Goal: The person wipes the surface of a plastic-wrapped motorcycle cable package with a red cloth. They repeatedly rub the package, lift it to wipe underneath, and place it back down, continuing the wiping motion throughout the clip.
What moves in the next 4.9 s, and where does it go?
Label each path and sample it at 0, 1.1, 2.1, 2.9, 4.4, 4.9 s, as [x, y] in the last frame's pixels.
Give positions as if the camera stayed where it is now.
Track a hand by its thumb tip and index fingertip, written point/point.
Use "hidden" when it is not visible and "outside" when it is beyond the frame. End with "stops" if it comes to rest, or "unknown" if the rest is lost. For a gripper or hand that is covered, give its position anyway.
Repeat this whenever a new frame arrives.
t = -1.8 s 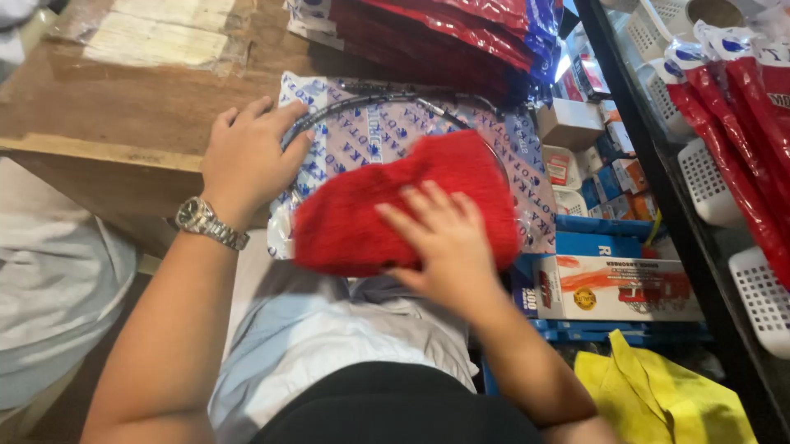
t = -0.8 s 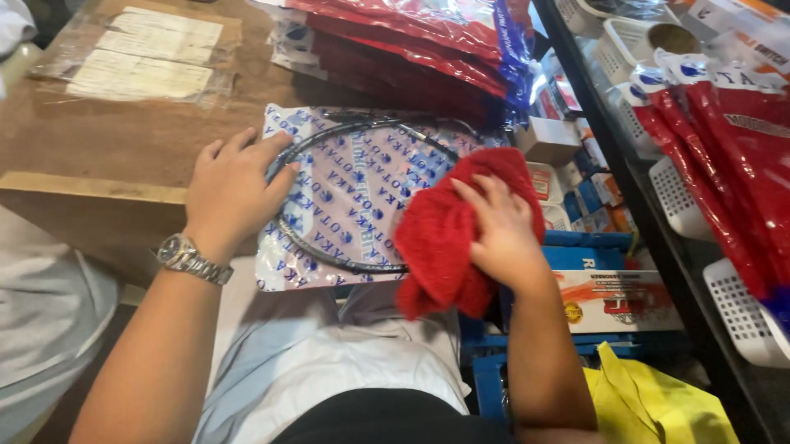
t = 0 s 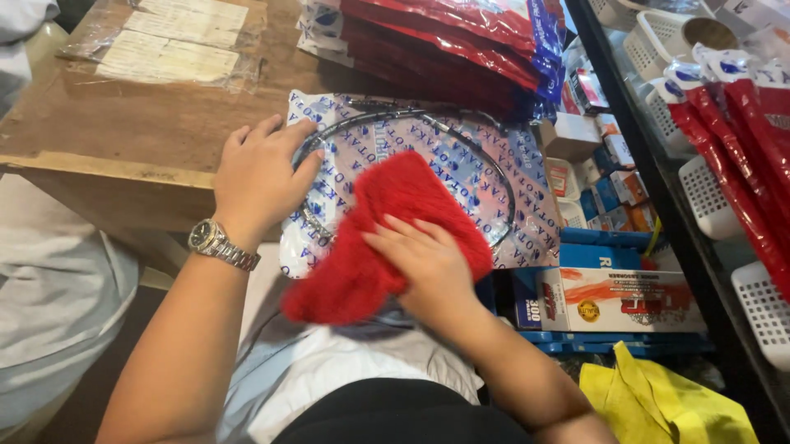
red cloth: [389, 238] [504, 237] [503, 240] [505, 243] [548, 266] [507, 230]
red Otaka motorcycle cable package: [417, 185] [400, 220] [397, 216] [396, 216] [370, 189] [413, 217]
left hand: [318, 152]/[314, 128] [297, 230]/[306, 194] [304, 203]/[315, 183] [314, 211]/[308, 185] [259, 184]/[290, 228] [340, 215]/[332, 276]
right hand: [391, 275]/[366, 233] [487, 269]/[482, 243] [480, 295]/[488, 244] [479, 245]/[492, 221] [530, 230]/[537, 212] [477, 235]/[473, 200]

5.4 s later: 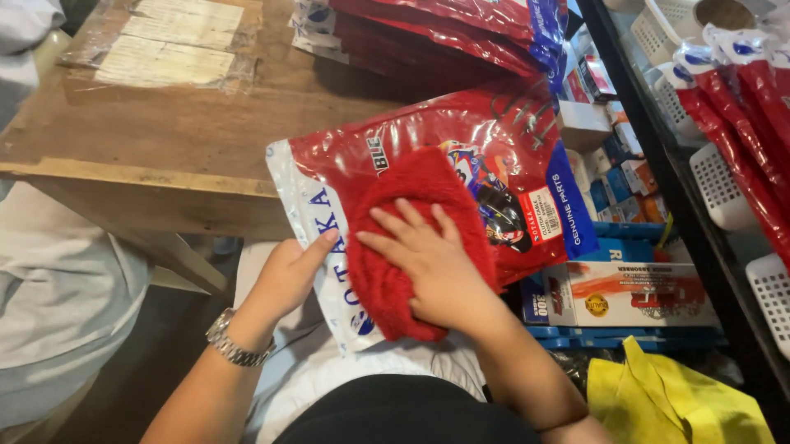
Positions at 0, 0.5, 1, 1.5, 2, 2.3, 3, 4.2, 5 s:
red cloth: [417, 241] [513, 210] [500, 212] [367, 166] [421, 155] [481, 165] [421, 149] [338, 165] [338, 162]
red Otaka motorcycle cable package: [430, 207] [419, 224] [418, 217] [433, 213] [428, 207] [430, 206] [433, 198] [436, 204] [436, 206]
left hand: [346, 231]/[329, 285] [290, 206]/[276, 243] [326, 174]/[324, 140] [312, 172]/[313, 139] [320, 166]/[319, 138] [334, 155]/[327, 133] [337, 129]/[336, 114] [314, 107]/[320, 91] [310, 108]/[318, 93]
right hand: [422, 297]/[361, 236] [495, 193]/[484, 157] [473, 188]/[468, 151] [355, 182]/[323, 134] [406, 145]/[387, 106] [470, 157]/[471, 105] [407, 145]/[415, 97] [326, 174]/[315, 133] [326, 170]/[302, 134]

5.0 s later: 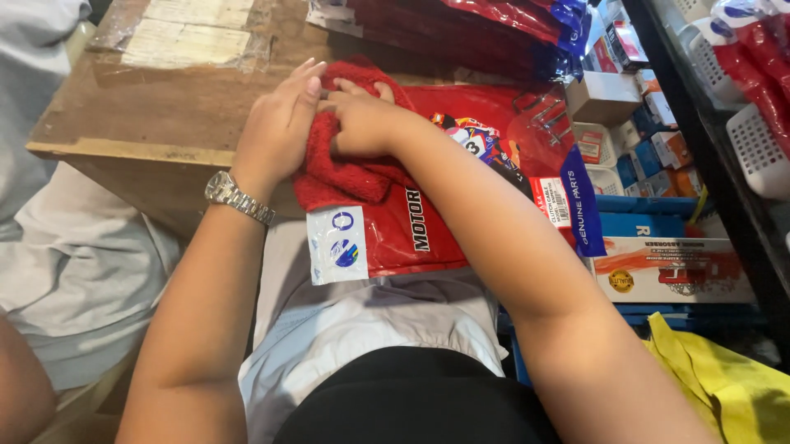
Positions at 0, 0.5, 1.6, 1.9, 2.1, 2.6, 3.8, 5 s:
red cloth: [348, 142] [352, 140] [357, 141] [354, 145] [353, 142] [454, 226] [550, 235] [427, 111]
left hand: [313, 83]/[322, 69] [317, 86]/[326, 68] [323, 85]/[329, 71] [326, 94]/[331, 73] [331, 94]/[335, 76] [344, 121]/[347, 90] [350, 121]/[349, 94] [372, 162]/[387, 115]
right hand: [336, 150]/[311, 115] [345, 138]/[316, 112] [348, 137]/[323, 117] [352, 139]/[318, 110] [327, 146]/[322, 100] [481, 268]/[417, 213] [515, 250]/[523, 227] [427, 180]/[420, 119]

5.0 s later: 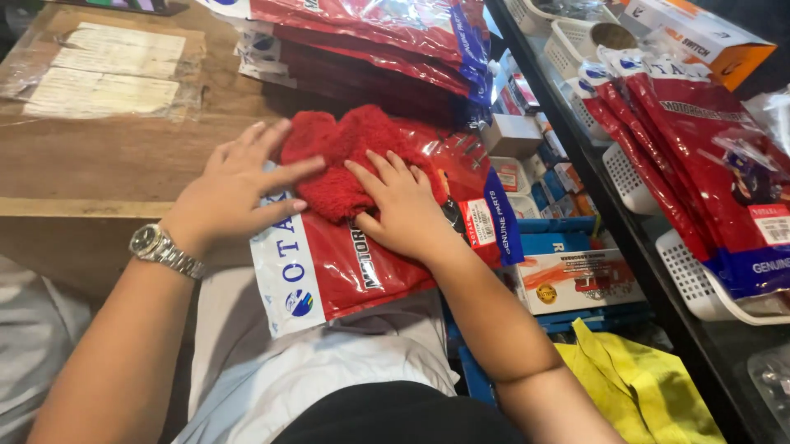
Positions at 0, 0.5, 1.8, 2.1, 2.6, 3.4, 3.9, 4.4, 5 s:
red cloth: [352, 160] [283, 121] [308, 124] [308, 124] [308, 124] [308, 124] [308, 124] [308, 124] [234, 108]
red Otaka motorcycle cable package: [383, 220] [381, 215] [773, 107] [727, 156] [731, 156] [732, 133] stops
red Otaka motorcycle cable package: [364, 12] [364, 12] [364, 12] [364, 12] [364, 12] outside [353, 30] [380, 149] [387, 183]
left hand: [305, 206]/[317, 162] [287, 159]/[230, 126] [279, 151]/[242, 130] [277, 151]/[241, 130] [279, 151]/[242, 131] [276, 162]/[247, 143] [267, 158]/[252, 146] [262, 162]/[250, 136] [257, 159]/[247, 145]
right hand: [358, 218]/[347, 164] [418, 282]/[376, 224] outside [664, 158]/[682, 128] [678, 130]/[692, 118] [389, 67]/[406, 18] [418, 102]/[411, 74] [443, 216]/[436, 200] [434, 259]/[433, 240]

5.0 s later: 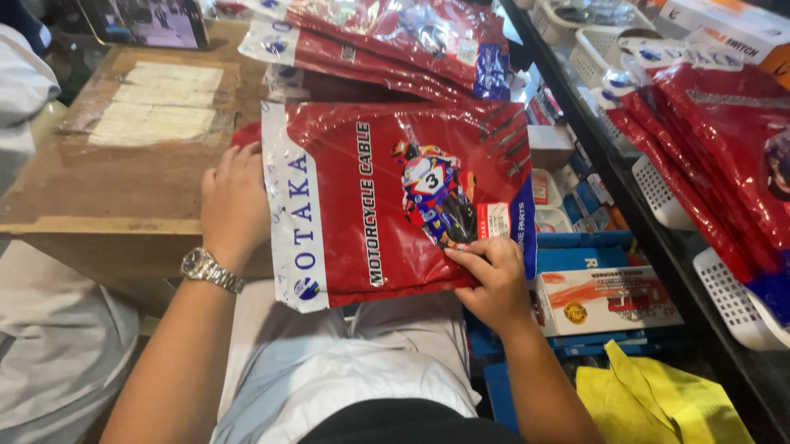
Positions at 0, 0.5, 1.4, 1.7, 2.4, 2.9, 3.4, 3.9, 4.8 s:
red cloth: [248, 136] [228, 146] [231, 167] [364, 241] [400, 175] [366, 216] [437, 182] [349, 197] [341, 213]
red Otaka motorcycle cable package: [397, 200] [394, 212] [392, 214] [390, 208] [390, 208] [394, 217] [387, 209] [390, 213] [396, 211]
left hand: [277, 180]/[269, 167] [211, 160]/[203, 134] [188, 162]/[195, 142] [376, 250]/[358, 237] [329, 196]/[343, 179] [301, 191]/[306, 174] [311, 194]/[307, 170] [280, 168]/[293, 146] [290, 169]/[307, 154]
right hand: [450, 275]/[447, 256] [450, 281]/[448, 264] [430, 306]/[437, 258] [381, 329]/[406, 244] [506, 175]/[501, 177] [348, 266]/[327, 222] [417, 195]/[413, 162] [309, 233]/[304, 190] [294, 266]/[287, 208]

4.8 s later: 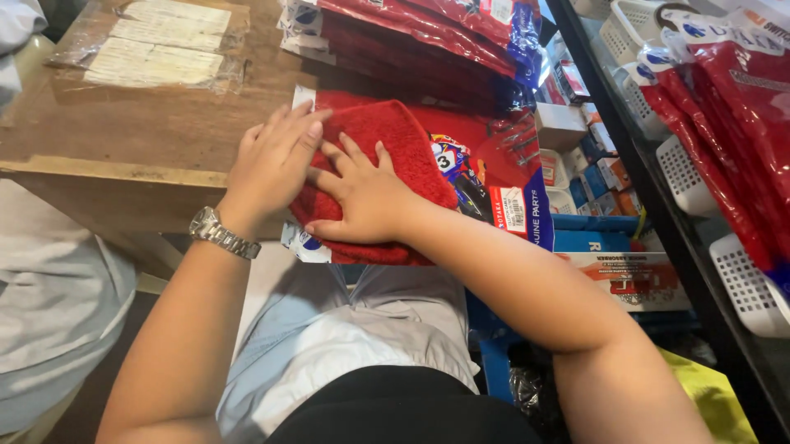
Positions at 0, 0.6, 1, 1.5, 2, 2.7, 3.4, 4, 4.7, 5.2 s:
red cloth: [374, 179] [371, 182] [382, 206] [505, 205] [507, 183] [455, 158] [348, 132] [443, 207] [427, 220] [413, 214]
left hand: [316, 129]/[331, 115] [312, 124]/[334, 120] [325, 139]/[331, 131] [335, 155]/[332, 133] [336, 156]/[332, 130] [326, 141]/[324, 117] [347, 175]/[327, 123] [328, 166]/[315, 130] [331, 166]/[321, 135] [315, 164]/[312, 138]
right hand: [313, 231]/[307, 171] [321, 247]/[303, 212] [343, 261]/[315, 234] [471, 228]/[477, 193] [482, 181]/[489, 148] [397, 171]/[408, 137] [317, 149]/[308, 109] [387, 240]/[396, 192] [342, 272]/[380, 214] [356, 271]/[363, 207]

